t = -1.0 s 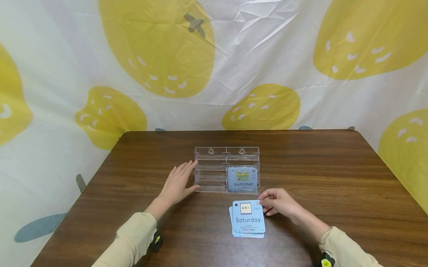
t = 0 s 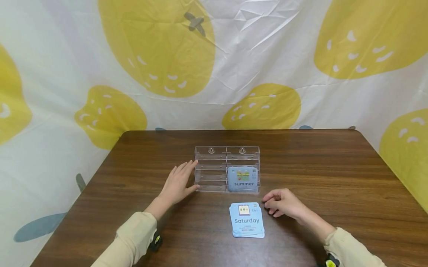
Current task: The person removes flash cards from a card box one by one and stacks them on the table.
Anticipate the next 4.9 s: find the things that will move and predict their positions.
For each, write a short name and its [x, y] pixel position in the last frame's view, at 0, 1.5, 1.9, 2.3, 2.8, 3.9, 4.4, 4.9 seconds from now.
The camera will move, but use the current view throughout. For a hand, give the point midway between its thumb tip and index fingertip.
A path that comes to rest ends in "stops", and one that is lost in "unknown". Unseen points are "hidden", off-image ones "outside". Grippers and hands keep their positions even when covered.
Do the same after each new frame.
right hand: [263, 199] [260, 172] [259, 169] [258, 170] [257, 171] [256, 173] [260, 167] [260, 167]

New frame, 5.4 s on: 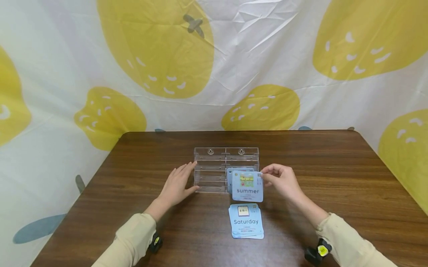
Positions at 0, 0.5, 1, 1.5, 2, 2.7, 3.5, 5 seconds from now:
blue summer flash card: [247, 186] [249, 195] [248, 210] [248, 218] [247, 220] stops
right hand: [261, 172] [261, 180] [258, 191] [258, 198] [257, 200] [261, 200] [262, 186] [255, 171]

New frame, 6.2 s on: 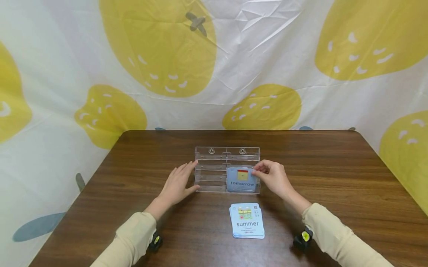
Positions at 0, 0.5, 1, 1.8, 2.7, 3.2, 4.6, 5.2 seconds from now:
blue tomorrow flash card: [242, 179] [245, 176] [245, 172] [244, 180] [248, 207] [248, 216] [247, 219] [247, 219]
right hand: [253, 169] [257, 164] [258, 162] [257, 168] [259, 190] [258, 198] [265, 196] [267, 189]

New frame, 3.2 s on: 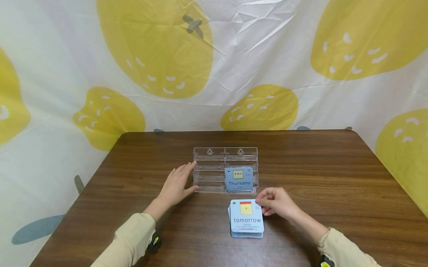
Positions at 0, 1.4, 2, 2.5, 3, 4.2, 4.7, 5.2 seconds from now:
blue Thursday flash card: [239, 179] [239, 179] [239, 179] [239, 179] [239, 179] [239, 179] [243, 178] [243, 169]
right hand: [256, 198] [263, 195] [265, 189] [261, 179] [256, 169] [250, 169] [254, 165] [256, 159]

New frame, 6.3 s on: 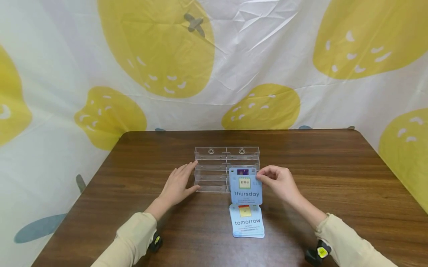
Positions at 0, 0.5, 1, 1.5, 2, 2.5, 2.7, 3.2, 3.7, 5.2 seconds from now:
blue Thursday flash card: [246, 190] [248, 203] [246, 212] stops
right hand: [257, 174] [257, 185] [254, 192] [254, 196] [254, 197] [255, 197] [256, 197] [258, 190] [260, 176] [252, 172]

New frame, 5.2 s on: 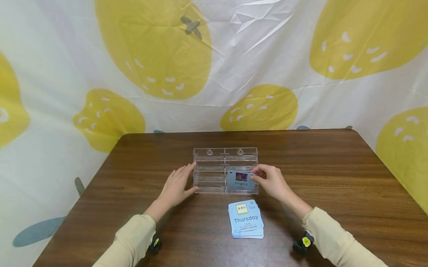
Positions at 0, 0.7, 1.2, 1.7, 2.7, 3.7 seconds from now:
blue night flash card: [241, 180] [241, 178] [243, 175] [245, 186] [246, 210] [246, 214]
right hand: [251, 173] [252, 172] [254, 170] [256, 173] [253, 192] [252, 197]

